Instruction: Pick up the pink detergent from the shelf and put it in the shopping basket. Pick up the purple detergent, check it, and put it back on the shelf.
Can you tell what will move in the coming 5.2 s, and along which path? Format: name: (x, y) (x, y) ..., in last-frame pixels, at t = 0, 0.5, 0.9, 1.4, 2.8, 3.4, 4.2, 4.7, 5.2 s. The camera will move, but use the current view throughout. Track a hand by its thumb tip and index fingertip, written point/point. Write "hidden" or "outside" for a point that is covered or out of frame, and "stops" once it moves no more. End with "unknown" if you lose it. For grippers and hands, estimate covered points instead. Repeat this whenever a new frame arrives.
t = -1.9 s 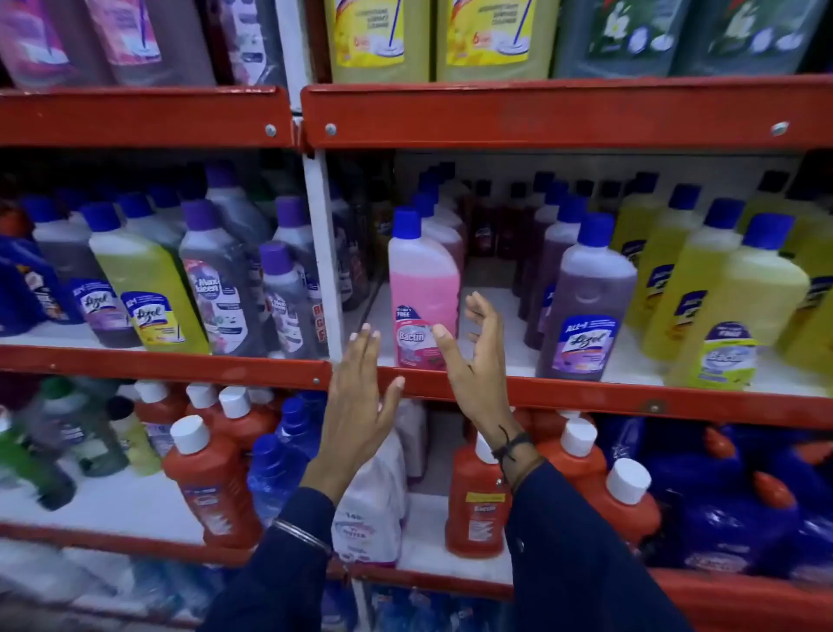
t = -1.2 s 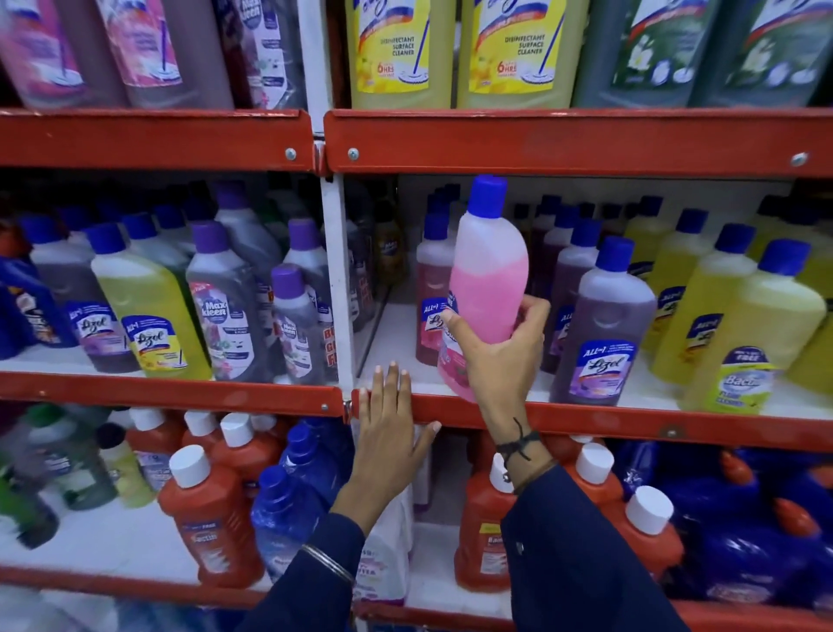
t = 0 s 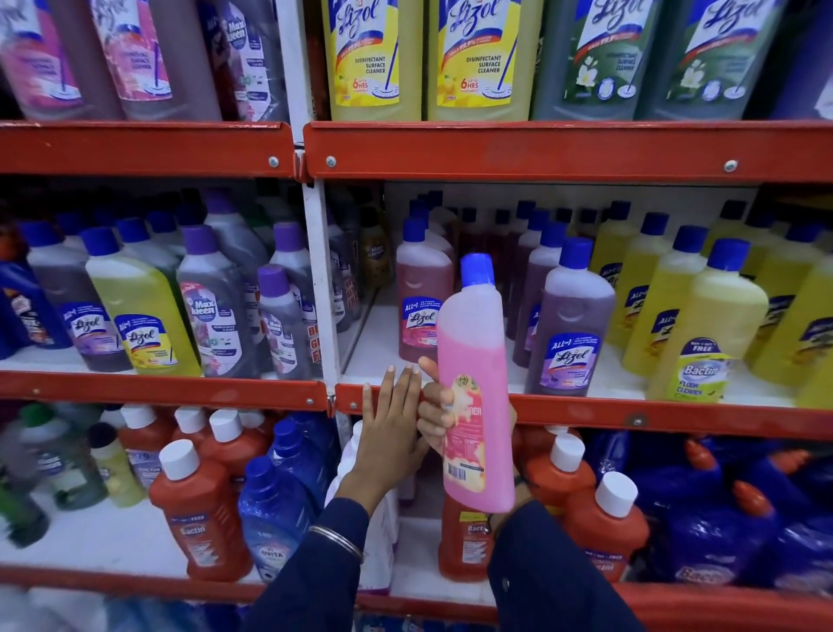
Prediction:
pink detergent bottle with blue cap: (489, 371) (507, 393) (673, 453) outside outside stops
purple Lizol detergent bottle: (569, 326) (569, 326) (569, 326) (569, 326) (569, 326) (570, 321) (634, 326) (644, 357) (631, 329)
left hand: (429, 427)/(416, 369) (435, 408)/(432, 371) (664, 460)/(632, 410) outside/(755, 601) (651, 482)/(646, 466) (521, 427)/(502, 377) stops

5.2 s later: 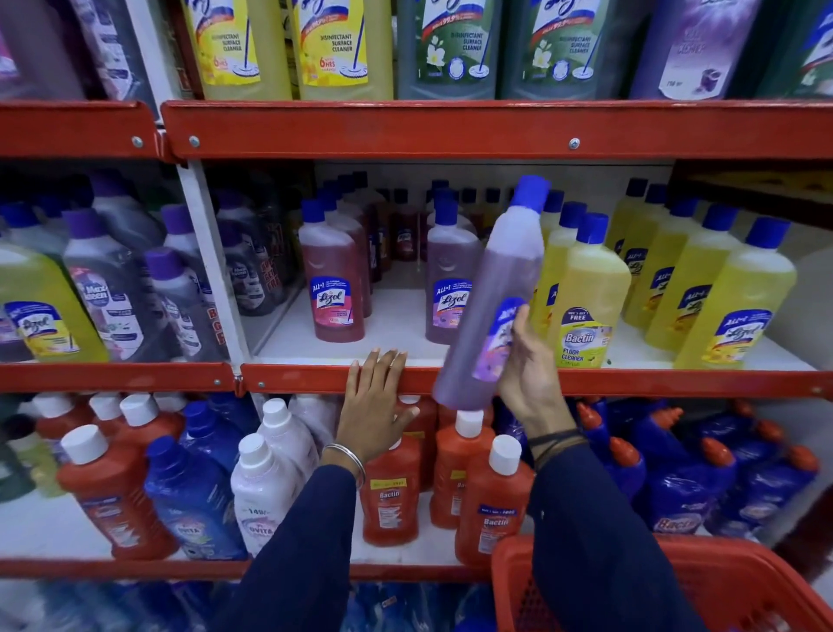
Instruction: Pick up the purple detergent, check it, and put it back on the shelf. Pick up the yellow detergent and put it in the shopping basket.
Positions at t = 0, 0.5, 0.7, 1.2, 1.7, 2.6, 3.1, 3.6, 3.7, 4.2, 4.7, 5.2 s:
purple Lizol detergent bottle: (492, 300) (467, 293) (458, 293) (454, 300) stops
yellow Bactin detergent bottle: (586, 297) (586, 297) (586, 297) (586, 297) (586, 297) (577, 314) (574, 349) (552, 365) (553, 366) (652, 441) outside outside
left hand: (417, 403)/(402, 351) (415, 401)/(403, 349) (416, 402)/(403, 350) (415, 403)/(402, 351) (429, 404)/(406, 350) (421, 402)/(409, 352) (417, 405)/(409, 354) (418, 407)/(409, 353) (421, 403)/(410, 351) (653, 443)/(633, 402) outside outside
right hand: (507, 311)/(483, 299) (468, 313)/(482, 292) (460, 314)/(473, 294) (486, 329)/(503, 301) (583, 332)/(613, 301) (559, 363)/(625, 347) (583, 367)/(551, 354) (562, 382)/(542, 362) (561, 382)/(545, 364) (641, 472)/(633, 424) outside outside

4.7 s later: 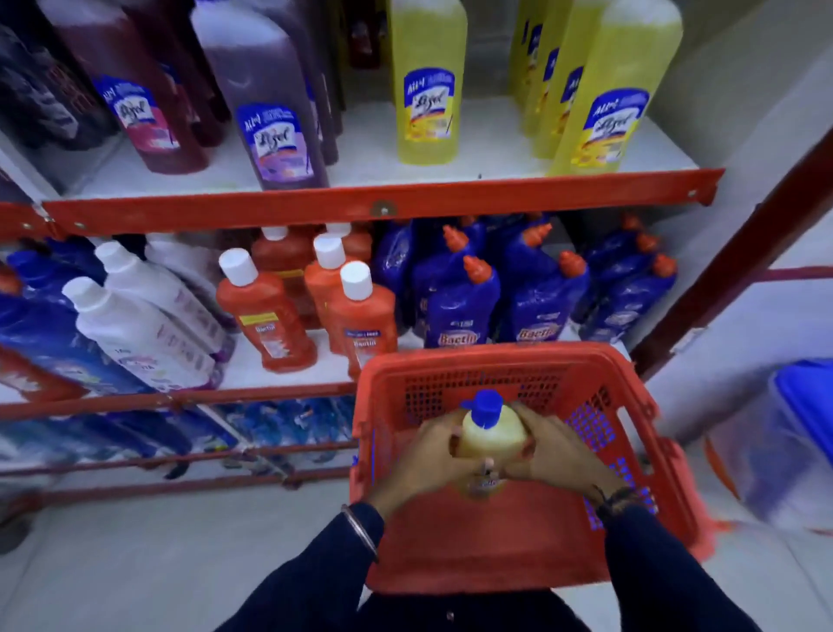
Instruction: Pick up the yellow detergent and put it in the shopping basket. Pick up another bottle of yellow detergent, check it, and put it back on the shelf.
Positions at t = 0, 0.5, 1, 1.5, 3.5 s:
yellow Bactin detergent bottle: (489, 440) (494, 473) (507, 474) hidden hidden
yellow Lizol detergent bottle: (618, 85) (618, 85) (618, 85) (618, 85) (573, 94)
left hand: (494, 463)/(489, 419) (483, 497)/(481, 468) (470, 429)/(477, 414) (449, 181)/(413, 127) (409, 224)/(399, 167)
right hand: (493, 473)/(492, 417) (509, 493)/(500, 461) (550, 438)/(533, 432) (619, 126)/(670, 89) (597, 92)/(540, 101)

